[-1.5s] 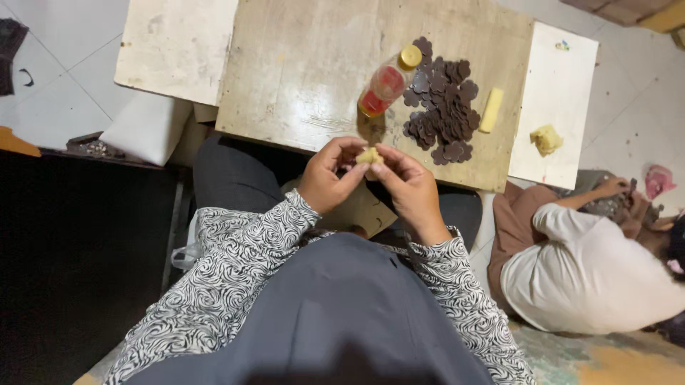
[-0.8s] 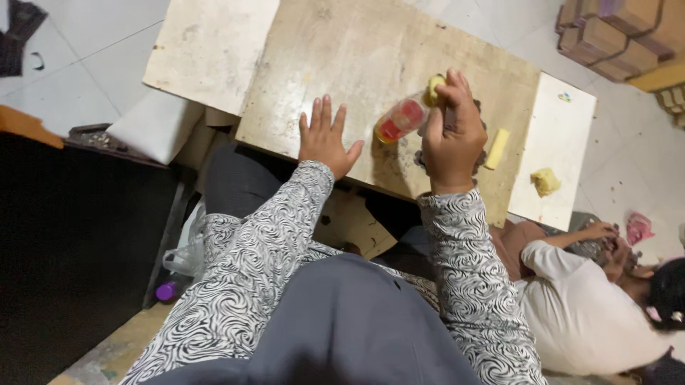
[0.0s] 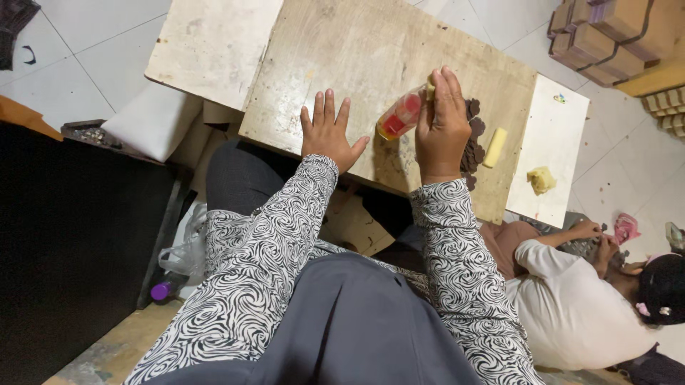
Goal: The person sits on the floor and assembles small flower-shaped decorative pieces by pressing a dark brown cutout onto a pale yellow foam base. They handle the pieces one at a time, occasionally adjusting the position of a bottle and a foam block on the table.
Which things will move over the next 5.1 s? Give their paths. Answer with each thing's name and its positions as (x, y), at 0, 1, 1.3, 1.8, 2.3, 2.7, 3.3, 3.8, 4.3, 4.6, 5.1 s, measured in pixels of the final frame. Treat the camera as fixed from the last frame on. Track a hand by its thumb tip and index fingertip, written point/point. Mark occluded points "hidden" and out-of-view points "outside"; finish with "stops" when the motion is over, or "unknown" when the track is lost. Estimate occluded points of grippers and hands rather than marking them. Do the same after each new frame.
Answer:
small crumpled yellow foam piece: (430, 88) hidden hidden hidden hidden hidden hidden (494, 139) (590, 190) (553, 167) (342, 55)
plastic bottle with red label and yellow cap: (405, 112) (474, 128) (459, 131) (450, 138) (440, 143) (438, 135) (450, 135) (430, 143) (540, 188) (501, 170) (319, 89)
left hand: (367, 138)/(347, 94) (364, 138)/(345, 94) (364, 138)/(344, 95) (367, 137)/(344, 91) (369, 139)/(347, 90) (364, 140)/(343, 94) (364, 140)/(343, 94) (358, 142)/(340, 97) (357, 143)/(337, 100) (358, 140)/(337, 97) (363, 146)/(361, 123)
right hand: (428, 96)/(438, 69) (454, 120)/(445, 112) (445, 129)/(438, 116) (437, 136)/(437, 122) (443, 131)/(443, 121) (424, 135)/(428, 123) (435, 130)/(435, 120) (490, 140)/(500, 130) (579, 191)/(600, 183) (546, 171)/(562, 159) (341, 61)/(342, 39)

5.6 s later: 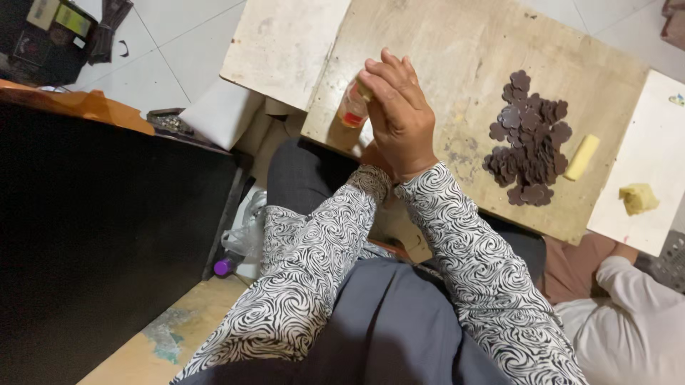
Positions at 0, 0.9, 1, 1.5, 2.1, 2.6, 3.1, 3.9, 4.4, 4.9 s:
small crumpled yellow foam piece: (365, 88) (494, 199) (502, 201) (496, 201) (502, 202) (480, 180) (487, 178) (472, 190) (453, 196) (473, 183)
dark brown flower cutout: (498, 132) (498, 132) (498, 132) (495, 135) (484, 161) (462, 185) (458, 187) (452, 178) (457, 179) (455, 185)
left hand: (376, 119)/(374, 95) (422, 138)/(424, 122) (435, 137)/(432, 120) (488, 139)/(479, 122) (471, 156)/(467, 152) (457, 189)/(475, 177) (446, 189)/(465, 178) (435, 177)/(451, 177) (438, 176)/(458, 173) (437, 183)/(457, 179)
right hand: (365, 91)/(360, 73) (499, 192)/(496, 184) (506, 196)/(502, 190) (504, 196)/(501, 186) (503, 204)/(507, 196) (497, 194)/(502, 179) (493, 193)/(495, 178) (472, 200)/(479, 190) (456, 207)/(462, 204) (478, 196)/(485, 182)

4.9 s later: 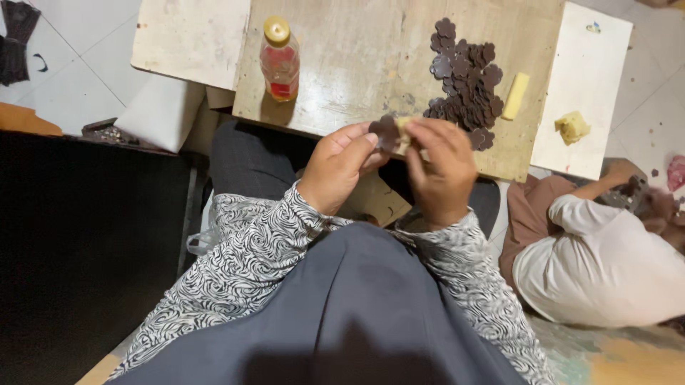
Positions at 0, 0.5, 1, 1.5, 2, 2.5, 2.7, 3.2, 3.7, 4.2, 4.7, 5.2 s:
small crumpled yellow foam piece: (404, 129) (405, 152) (403, 132) (381, 138) (388, 141) (411, 136) (388, 141) (404, 144) (409, 137) (429, 135) (390, 152) (380, 140)
dark brown flower cutout: (384, 133) (388, 139) (384, 140) (382, 136) (381, 132) (380, 140) (384, 155) (385, 144) (387, 144) (385, 140) (386, 134) hidden
left hand: (373, 138)/(392, 131) (384, 149)/(384, 131) (383, 149)/(397, 139) (381, 150)/(396, 136) (370, 142)/(386, 144) (369, 146)/(387, 135) (380, 150)/(400, 142) (382, 154)/(388, 142) (376, 151)/(388, 140) (368, 142)/(378, 133) (374, 148)/(378, 128) (370, 151)/(378, 122)
right hand: (412, 142)/(414, 126) (409, 153)/(409, 140) (410, 149)/(413, 132) (399, 153)/(397, 134) (391, 153)/(394, 142) (412, 149)/(414, 133) (398, 154)/(398, 135) (405, 146)/(407, 133) (410, 146)/(412, 126) (432, 143)/(438, 123) (397, 162)/(397, 146) (389, 146)/(387, 129)

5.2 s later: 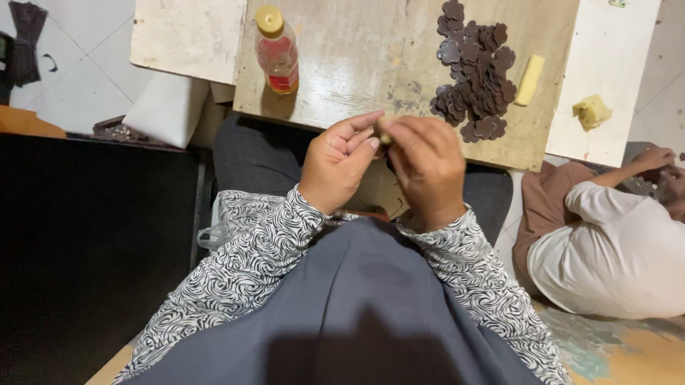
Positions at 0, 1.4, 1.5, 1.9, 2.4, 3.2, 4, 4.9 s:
small crumpled yellow foam piece: (383, 132) (388, 144) (378, 143) (411, 119) (401, 150) (403, 132) (399, 139) (381, 139)
dark brown flower cutout: hidden (381, 126) (382, 126) (384, 138) (385, 141) (379, 140) (371, 136) (366, 142)
left hand: (373, 143)/(381, 112) (367, 136)/(365, 97) (370, 134)/(369, 95) (371, 141)/(372, 105) (381, 152)/(363, 94) (374, 149)/(389, 135) (352, 136)/(375, 128) (336, 126)/(371, 134)
right hand: (393, 137)/(390, 120) (396, 151)/(397, 146) (391, 152)/(387, 143) (419, 129)/(418, 112) (406, 153)/(404, 139) (410, 141)/(407, 125) (404, 148)/(401, 130) (387, 155)/(387, 136)

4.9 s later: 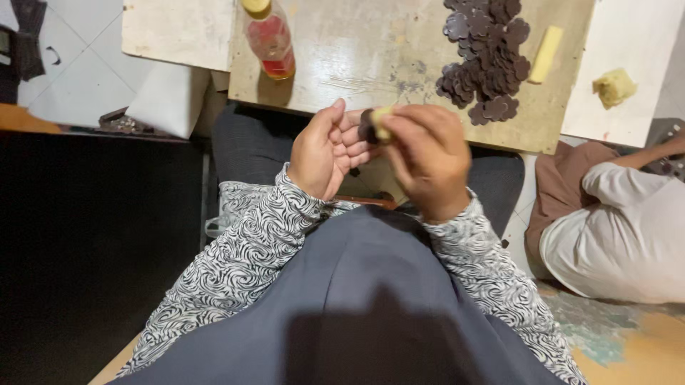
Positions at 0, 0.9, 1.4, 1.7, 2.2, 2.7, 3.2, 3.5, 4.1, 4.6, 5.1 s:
small crumpled yellow foam piece: (382, 122) (408, 119) (387, 129) (382, 124) (393, 128) (458, 142) (450, 142) (449, 144) (449, 141) (457, 131) (374, 101)
dark brown flower cutout: (368, 126) (374, 119) (373, 124) (370, 129) (370, 118) (366, 40) (352, 13) stops
dark brown flower cutout: (456, 27) (456, 27) (456, 27) (456, 27) (456, 27) (456, 27) (456, 27) (456, 27) (453, 23) (416, 87) (401, 94)
left hand: (335, 110)/(373, 117) (370, 129)/(378, 115) (372, 135)/(382, 118) (367, 133)/(387, 118) (355, 122)/(365, 113) (359, 48)/(357, 36) (405, 47)/(403, 27) (366, 12)/outside (439, 41)/(436, 25) (405, 94)/(405, 87) (377, 107)/(397, 99)
right hand: (389, 139)/(388, 119) (413, 128)/(414, 108) (393, 134)/(390, 118) (400, 137)/(397, 115) (403, 139)/(401, 122) (463, 146)/(467, 135) (454, 147)/(458, 136) (452, 148)/(457, 138) (453, 146)/(457, 137) (456, 136)/(469, 115) (387, 107)/(380, 85)

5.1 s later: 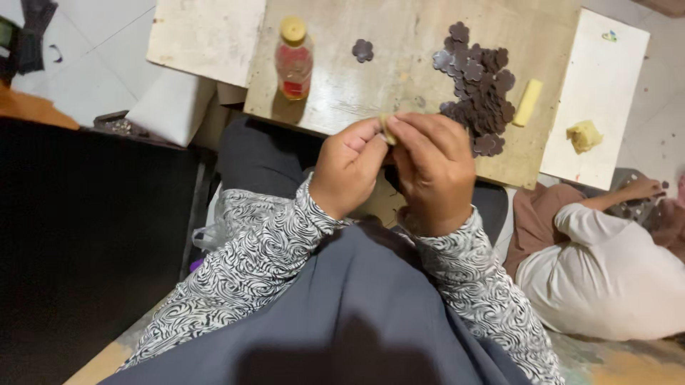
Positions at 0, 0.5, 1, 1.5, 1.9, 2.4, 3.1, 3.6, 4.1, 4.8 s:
small crumpled yellow foam piece: (387, 129) (375, 132) (397, 136) (401, 138) (408, 134) (404, 153) (373, 150) (371, 148) (386, 150) (415, 139)
dark brown flower cutout: (407, 126) (393, 131) (376, 137) (375, 135) (374, 133) (384, 138) hidden hidden (371, 138) (379, 139)
left hand: (386, 135)/(403, 130) (371, 136)/(392, 118) (370, 136)/(389, 129) (369, 135)/(387, 129) (366, 136)/(385, 128) (381, 149)/(380, 135) (378, 152)/(396, 142) (377, 159)/(392, 142) (357, 140)/(381, 133) (360, 141)/(369, 135)
right hand: (397, 136)/(395, 116) (390, 140)/(387, 121) (404, 139)/(398, 130) (395, 148)/(395, 144) (406, 140)/(407, 133) (419, 159)/(412, 138) (390, 152)/(386, 133) (385, 155)/(383, 139) (392, 155)/(390, 140) (416, 156)/(425, 131)

